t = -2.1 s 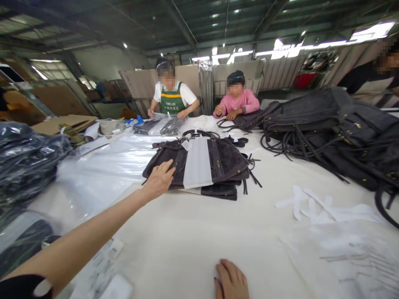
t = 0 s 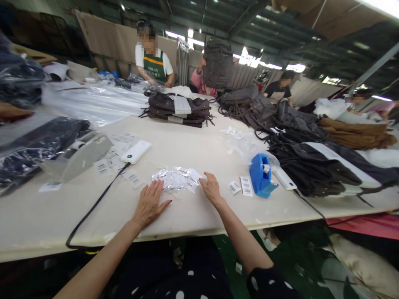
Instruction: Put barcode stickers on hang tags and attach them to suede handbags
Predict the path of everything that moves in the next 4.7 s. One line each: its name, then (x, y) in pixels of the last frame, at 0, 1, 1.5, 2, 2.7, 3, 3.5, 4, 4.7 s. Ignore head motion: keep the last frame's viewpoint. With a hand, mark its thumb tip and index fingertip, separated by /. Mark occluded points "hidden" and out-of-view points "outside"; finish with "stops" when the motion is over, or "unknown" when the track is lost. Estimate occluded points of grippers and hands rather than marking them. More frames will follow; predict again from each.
small roll of barcode stickers: (234, 187) (234, 187) (234, 187) (234, 187) (234, 187) (234, 187) (234, 187) (234, 186) (195, 199)
white hang tag with string: (196, 176) (188, 201) (189, 206) (195, 206) (191, 211) (190, 211) (192, 211) (194, 210) hidden
left hand: (169, 200)/(164, 183) (187, 198)/(186, 205) (187, 207)/(185, 214) (187, 210)/(184, 207) (184, 204)/(180, 214) (183, 207)/(180, 216) (175, 209)/(172, 213) (179, 214)/(190, 211) (195, 205)/(195, 204)
right hand: (202, 180)/(204, 174) (197, 200)/(192, 201) (195, 199)/(194, 201) (194, 207)/(193, 207) (205, 206)/(200, 204) (201, 206)/(200, 213) (201, 205)/(201, 211) (231, 190)/(237, 187) (200, 207)/(202, 196)

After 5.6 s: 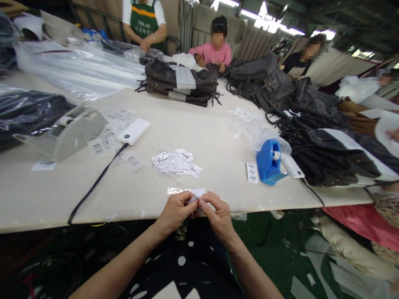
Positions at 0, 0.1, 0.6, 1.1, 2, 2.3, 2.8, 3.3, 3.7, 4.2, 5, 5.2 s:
small roll of barcode stickers: (195, 201) (195, 201) (186, 207) (135, 194) stops
white barcode sticker: hidden hidden (210, 196) (190, 217) (180, 227) (172, 234) (176, 226) (183, 223) (179, 225) (182, 225) (182, 204) (186, 203)
left hand: (201, 202)/(197, 207) (201, 201)/(196, 206) (185, 212)/(185, 216) (137, 195)/(125, 187) (194, 214)/(188, 217) (179, 205)/(177, 208) (112, 213)/(112, 218) (100, 211)/(97, 214) (164, 211)/(165, 219) (179, 210)/(181, 218) (176, 202)/(176, 205) (176, 202)/(178, 198)
right hand: (202, 203)/(197, 206) (202, 201)/(198, 206) (216, 195)/(210, 184) (191, 219)/(201, 196) (179, 229)/(189, 201) (175, 233)/(184, 203) (180, 232)/(185, 202) (186, 229)/(191, 202) (180, 229)/(190, 200) (185, 232)/(192, 195) (191, 206)/(191, 204) (196, 201)/(198, 202)

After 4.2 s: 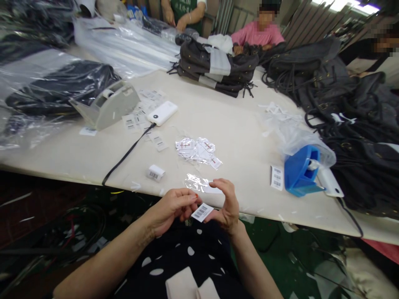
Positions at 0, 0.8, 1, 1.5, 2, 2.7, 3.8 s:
white barcode sticker: (202, 212) (201, 192) (205, 191) (216, 185) stops
left hand: (200, 197)/(200, 205) (196, 188)/(196, 191) (196, 188)/(197, 184) (202, 194)/(211, 191) (202, 195)/(210, 190) (203, 195)/(212, 190) (200, 188)/(208, 182)
right hand: (204, 219)/(215, 185) (209, 195)/(209, 194) (216, 192)/(216, 193) (222, 184)/(224, 187) (219, 184)/(221, 187) (218, 185)/(220, 188) (221, 192)/(225, 183)

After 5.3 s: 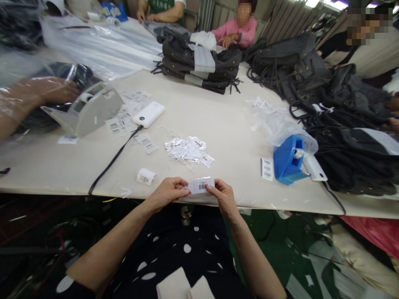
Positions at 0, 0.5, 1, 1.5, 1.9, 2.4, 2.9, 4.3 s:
white hang tag with string: (202, 185) (216, 183) (246, 156) (245, 153) stops
white hang tag with string: hidden hidden hidden hidden hidden (198, 146) (196, 171) (207, 183)
white barcode sticker: (203, 186) (218, 183) (248, 156) (246, 154) stops
left hand: (191, 191)/(190, 188) (189, 186)/(189, 191) (183, 180)/(185, 172) (182, 181)/(186, 175) (181, 182)/(185, 179) (181, 182)/(185, 181) (177, 167)/(186, 181) (205, 191)/(203, 197)
right hand: (207, 187)/(207, 185) (218, 182)/(219, 180) (249, 154)/(248, 158) (214, 158)/(213, 155) (192, 145)/(195, 139) (196, 145)/(201, 140) (204, 172)/(200, 172) (209, 178)/(209, 179)

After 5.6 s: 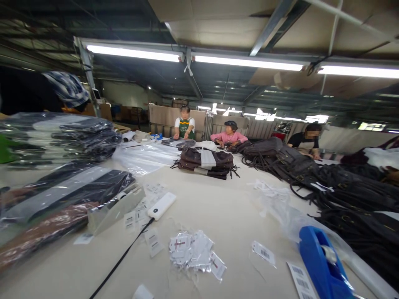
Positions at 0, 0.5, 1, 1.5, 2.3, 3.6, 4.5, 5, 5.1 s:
small roll of barcode stickers: (143, 292) (143, 292) (143, 292) (143, 292) (143, 292) (154, 298) outside outside outside

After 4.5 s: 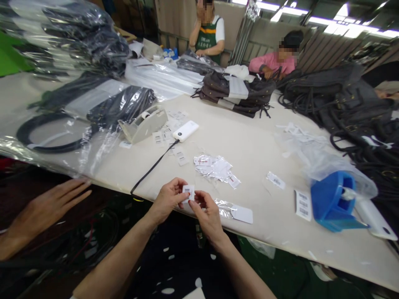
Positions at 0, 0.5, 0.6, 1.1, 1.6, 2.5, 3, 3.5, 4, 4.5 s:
small roll of barcode stickers: (188, 194) (201, 200) (201, 201) (203, 205) (202, 206) (178, 183) stops
white barcode sticker: hidden hidden hidden hidden hidden (223, 220) (223, 215) (229, 212) (222, 214) (216, 230)
left hand: (190, 194)/(186, 188) (201, 205)/(196, 201) (201, 206)/(197, 205) (208, 207)/(208, 209) (207, 207)/(205, 212) (176, 185)/(177, 175) (216, 214)/(212, 223) (176, 204)/(172, 208) (162, 197)/(154, 198) (201, 212)/(200, 218)
right hand: (193, 202)/(195, 195) (209, 199)/(210, 201) (212, 197)/(212, 200) (211, 209)/(206, 199) (211, 207)/(207, 204) (226, 223)/(236, 209) (226, 217)/(234, 209) (227, 215)/(234, 205) (225, 217)/(229, 207) (219, 229)/(228, 211)

